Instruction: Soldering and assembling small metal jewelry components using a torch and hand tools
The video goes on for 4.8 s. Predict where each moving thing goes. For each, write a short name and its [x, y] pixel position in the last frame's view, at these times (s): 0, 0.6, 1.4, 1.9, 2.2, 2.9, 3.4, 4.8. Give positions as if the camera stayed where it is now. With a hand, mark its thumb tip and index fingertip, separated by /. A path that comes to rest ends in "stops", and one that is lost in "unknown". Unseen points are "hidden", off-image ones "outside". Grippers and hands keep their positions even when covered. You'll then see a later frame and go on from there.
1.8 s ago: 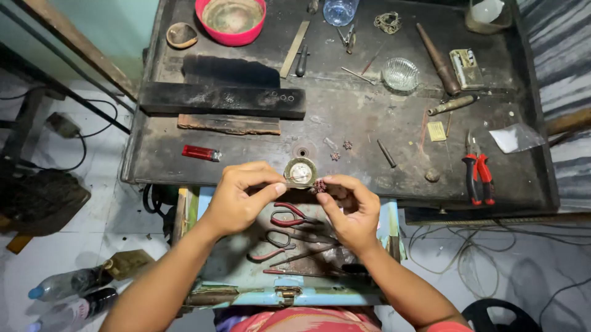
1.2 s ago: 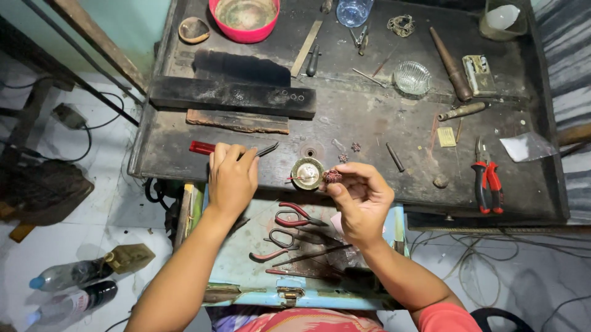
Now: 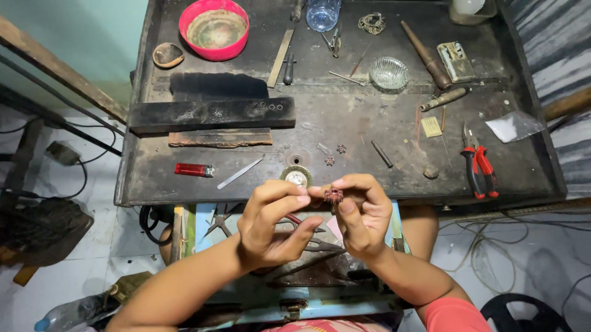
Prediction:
small copper filigree jewelry piece: [333, 196] [319, 202] [316, 199] [318, 203] [318, 207] [318, 212] stops
left hand: [318, 217]/[304, 198] [317, 208]/[308, 197] [311, 199]/[308, 190] [310, 200]/[309, 193] [310, 202]/[309, 198] stops
right hand: [343, 204]/[341, 185] [324, 213]/[332, 195] [326, 205]/[331, 196] [326, 212]/[331, 204] [322, 216]/[333, 204] [318, 217]/[327, 211] [317, 218]/[325, 214] [318, 220]/[328, 217]

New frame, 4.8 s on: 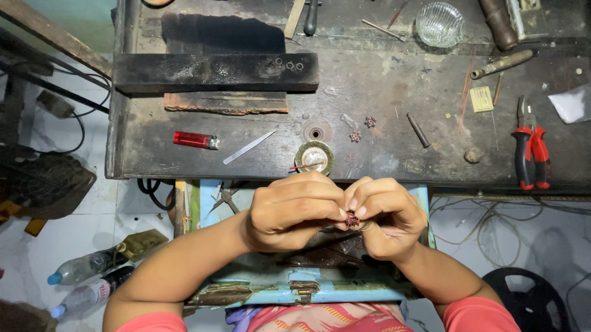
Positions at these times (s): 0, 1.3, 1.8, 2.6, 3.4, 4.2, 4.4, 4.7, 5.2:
small copper filigree jewelry piece: [351, 219] [351, 208] [351, 207] [351, 207] [351, 210] [350, 212] [350, 207] [348, 199] [350, 195]
left hand: [342, 212]/[341, 218] [347, 214]/[344, 200] [344, 213]/[344, 199] [344, 209]/[343, 204] [345, 211]/[344, 208] [346, 208]/[343, 213] [345, 204]/[345, 204] [343, 200]/[340, 189] [345, 198]/[343, 187]
right hand: [346, 219]/[358, 215] [354, 214]/[369, 200] [356, 216]/[364, 203] [352, 212]/[364, 201] [347, 208]/[358, 206] [346, 205]/[357, 207] [348, 207]/[359, 201] [359, 202]/[381, 182] [351, 204]/[375, 182]

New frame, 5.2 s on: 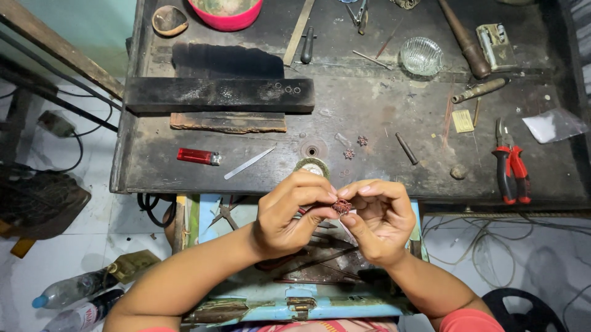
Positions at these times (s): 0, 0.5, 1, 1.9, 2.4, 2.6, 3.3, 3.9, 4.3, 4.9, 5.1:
left hand: [337, 207]/[335, 197] [338, 206]/[335, 196] [339, 208]/[337, 195] [338, 208]/[339, 198] [338, 207]/[336, 195] [338, 207]/[337, 199] [342, 212]/[340, 209] [343, 211]/[339, 213] [344, 207]/[340, 211] [341, 205]/[340, 211] [342, 207]/[342, 203]
right hand: [344, 217]/[364, 197] [343, 214]/[358, 199] [345, 212]/[358, 198] [349, 215]/[355, 203] [347, 215]/[354, 202] [345, 220]/[353, 205] [342, 218]/[352, 209] [342, 219]/[347, 212] [343, 217]/[349, 210] [343, 216]/[348, 209] [349, 215]/[360, 196]

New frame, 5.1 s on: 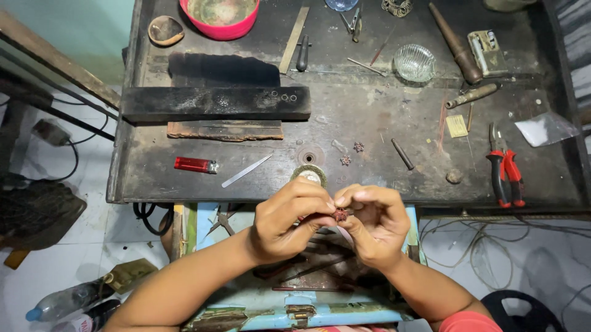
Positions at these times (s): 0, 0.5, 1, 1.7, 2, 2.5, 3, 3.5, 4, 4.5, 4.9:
left hand: [336, 213]/[335, 209] [334, 212]/[331, 202] [332, 210]/[330, 202] [336, 212]/[328, 200] [333, 212]/[333, 204] [333, 212]/[330, 206] [334, 218]/[332, 208] [333, 212]/[332, 212] [335, 220]/[333, 221] stops
right hand: [343, 220]/[354, 201] [343, 217]/[361, 197] [344, 216]/[357, 197] [350, 214]/[354, 201] [341, 219]/[348, 208] [341, 222]/[352, 208] [343, 224]/[353, 211] [339, 221]/[348, 214] [337, 229]/[346, 220] stops

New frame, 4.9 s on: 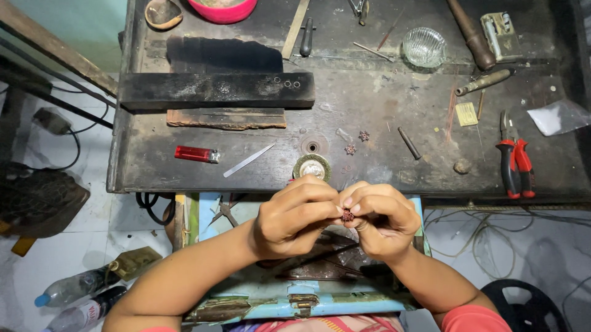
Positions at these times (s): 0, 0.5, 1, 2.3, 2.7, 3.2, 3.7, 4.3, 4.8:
left hand: [341, 211]/[340, 213] [337, 205]/[336, 200] [339, 209]/[338, 202] [341, 220]/[342, 216] [339, 217]/[341, 211] [338, 207]/[335, 199] [338, 208]/[338, 203] [343, 219]/[340, 214] [342, 217]/[340, 216]
right hand: [342, 221]/[350, 212] [350, 211]/[359, 194] [347, 212]/[357, 200] [337, 216]/[349, 216] [341, 216]/[349, 211] [342, 218]/[353, 207] [344, 219]/[356, 204] [340, 219]/[355, 214] [340, 212]/[351, 213]

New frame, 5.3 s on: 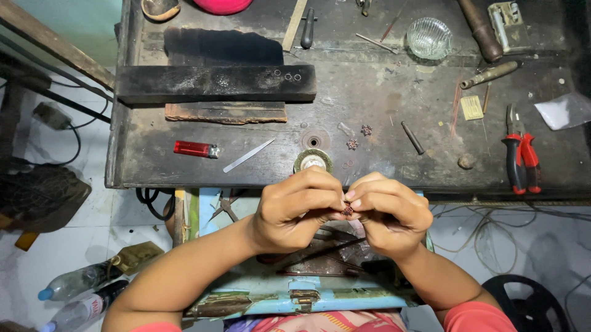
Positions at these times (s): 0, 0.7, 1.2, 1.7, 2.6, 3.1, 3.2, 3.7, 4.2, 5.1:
small copper filigree jewelry piece: [347, 209] [351, 201] [351, 200] [353, 197] [351, 202] [350, 204] [350, 204] [350, 208] [349, 209] [352, 202]
left hand: [343, 210]/[342, 210] [343, 200]/[343, 194] [340, 196]/[336, 188] [342, 203]/[342, 195] [341, 200]/[341, 196] [342, 201]/[341, 199] [343, 202]/[341, 202] [341, 204]/[340, 210] [340, 203]/[341, 209] [341, 198]/[340, 199]
right hand: [341, 205]/[353, 208] [349, 210]/[367, 196] [352, 215]/[380, 199] [350, 209]/[380, 198] [348, 211]/[375, 197] [343, 211]/[362, 203] [342, 209]/[361, 203] [343, 204]/[354, 206] [343, 204]/[354, 207] [345, 210]/[364, 201]

